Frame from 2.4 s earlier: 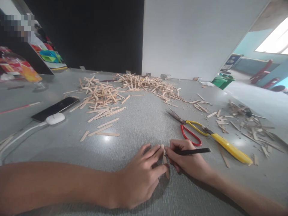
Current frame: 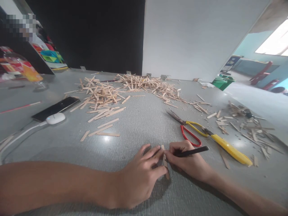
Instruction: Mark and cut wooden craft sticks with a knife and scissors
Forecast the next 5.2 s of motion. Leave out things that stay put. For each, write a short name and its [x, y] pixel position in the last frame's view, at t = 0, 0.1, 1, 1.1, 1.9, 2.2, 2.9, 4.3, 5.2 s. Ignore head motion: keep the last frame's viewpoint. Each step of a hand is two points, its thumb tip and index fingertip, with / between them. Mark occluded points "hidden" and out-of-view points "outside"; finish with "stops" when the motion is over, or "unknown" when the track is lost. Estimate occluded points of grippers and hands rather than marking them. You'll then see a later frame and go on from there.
black pencil: [190, 152] [190, 152] [191, 151] [191, 151] [191, 152] [191, 152] [191, 153] [201, 148] [164, 115]
wooden craft stick: [165, 162] [165, 162] [165, 162] [165, 162] [165, 162] [165, 162] [165, 162] [164, 167] [167, 169]
left hand: [156, 175]/[166, 176] [156, 174]/[165, 176] [156, 174]/[165, 176] [156, 174]/[165, 176] [155, 174]/[165, 177] [156, 174]/[165, 177] [156, 175]/[165, 176] [148, 155]/[156, 142] [161, 177]/[171, 174]
right hand: [163, 152]/[177, 163] [162, 152]/[177, 162] [162, 150]/[176, 159] [162, 150]/[176, 159] [166, 151]/[179, 161] [166, 152]/[180, 161] [164, 151]/[178, 161] [173, 136]/[179, 149] [173, 138]/[170, 133]

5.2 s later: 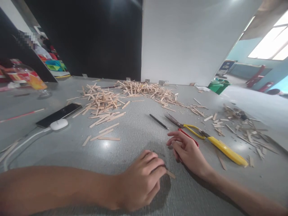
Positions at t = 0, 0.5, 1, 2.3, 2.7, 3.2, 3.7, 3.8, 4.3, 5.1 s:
wooden craft stick: [166, 170] [167, 166] [170, 166] hidden hidden [165, 161] [169, 160] stops
yellow and black utility knife: [225, 151] [225, 151] [194, 124] [212, 139] [213, 158] [212, 154] [210, 160] [210, 162] [209, 162] [206, 161]
left hand: [160, 178]/[170, 176] [162, 184]/[171, 175] [163, 185]/[174, 174] [163, 177]/[173, 168] [153, 171]/[160, 177] [154, 173]/[169, 168] [158, 177]/[172, 165] [161, 178]/[172, 165] [164, 177]/[173, 164] [164, 179]/[176, 161]
right hand: [172, 141]/[168, 137] [208, 140]/[214, 142] [196, 119]/[194, 111] [176, 143]/[181, 148] [176, 152]/[178, 159] [176, 147]/[174, 149] [172, 150]/[169, 154] [172, 151]/[169, 154] [172, 151]/[172, 159] [170, 152]/[169, 159]

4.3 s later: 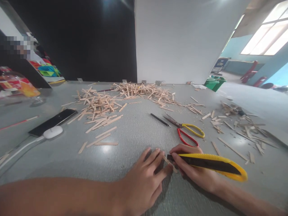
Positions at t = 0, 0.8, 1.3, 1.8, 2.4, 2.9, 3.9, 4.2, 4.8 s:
yellow and black utility knife: [209, 163] [207, 163] [207, 165] [208, 170] [211, 177] [212, 178] [215, 182] [216, 181] [211, 171]
left hand: [164, 182]/[173, 167] [165, 184]/[176, 164] [166, 185]/[177, 165] [172, 201]/[180, 174] [174, 201]/[180, 172] [175, 204]/[181, 170] [167, 197]/[181, 168] stops
right hand: [172, 153]/[172, 161] [170, 154]/[168, 162] [169, 155]/[170, 162] [170, 155]/[174, 166] [171, 157]/[178, 169] [173, 158]/[183, 170] [174, 159]/[183, 171] [174, 160]/[185, 172] [173, 156]/[179, 167]

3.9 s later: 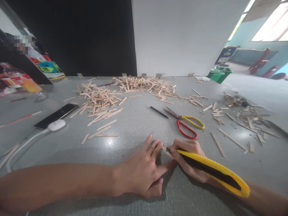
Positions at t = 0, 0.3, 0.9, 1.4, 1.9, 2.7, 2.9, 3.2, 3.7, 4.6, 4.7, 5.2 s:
yellow and black utility knife: [209, 168] [210, 167] [205, 158] [203, 158] [204, 159] [211, 160] [203, 156] [202, 156] [202, 156] [204, 161] stops
right hand: [171, 148]/[179, 159] [171, 149]/[181, 159] [169, 145]/[175, 155] [167, 145]/[172, 154] [168, 147]/[176, 157] [172, 144]/[178, 157] [168, 145]/[174, 156] [167, 145]/[172, 156] [166, 145]/[171, 156] [167, 147]/[175, 158] [167, 148]/[176, 159] [168, 149]/[178, 160]

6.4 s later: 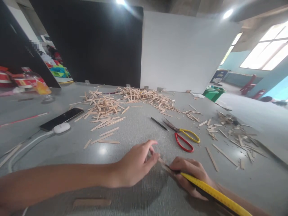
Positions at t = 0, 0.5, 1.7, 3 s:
wooden craft stick: [165, 164] [163, 137] [156, 158] [157, 158]
yellow and black utility knife: [212, 192] [210, 179] [175, 163] [176, 165]
left hand: [159, 156]/[159, 148] [154, 132]/[152, 148] [149, 158]/[146, 164] [151, 157]/[146, 164]
right hand: [176, 174]/[171, 174] [178, 155]/[175, 155] [174, 168]/[166, 156] [175, 168]/[166, 157]

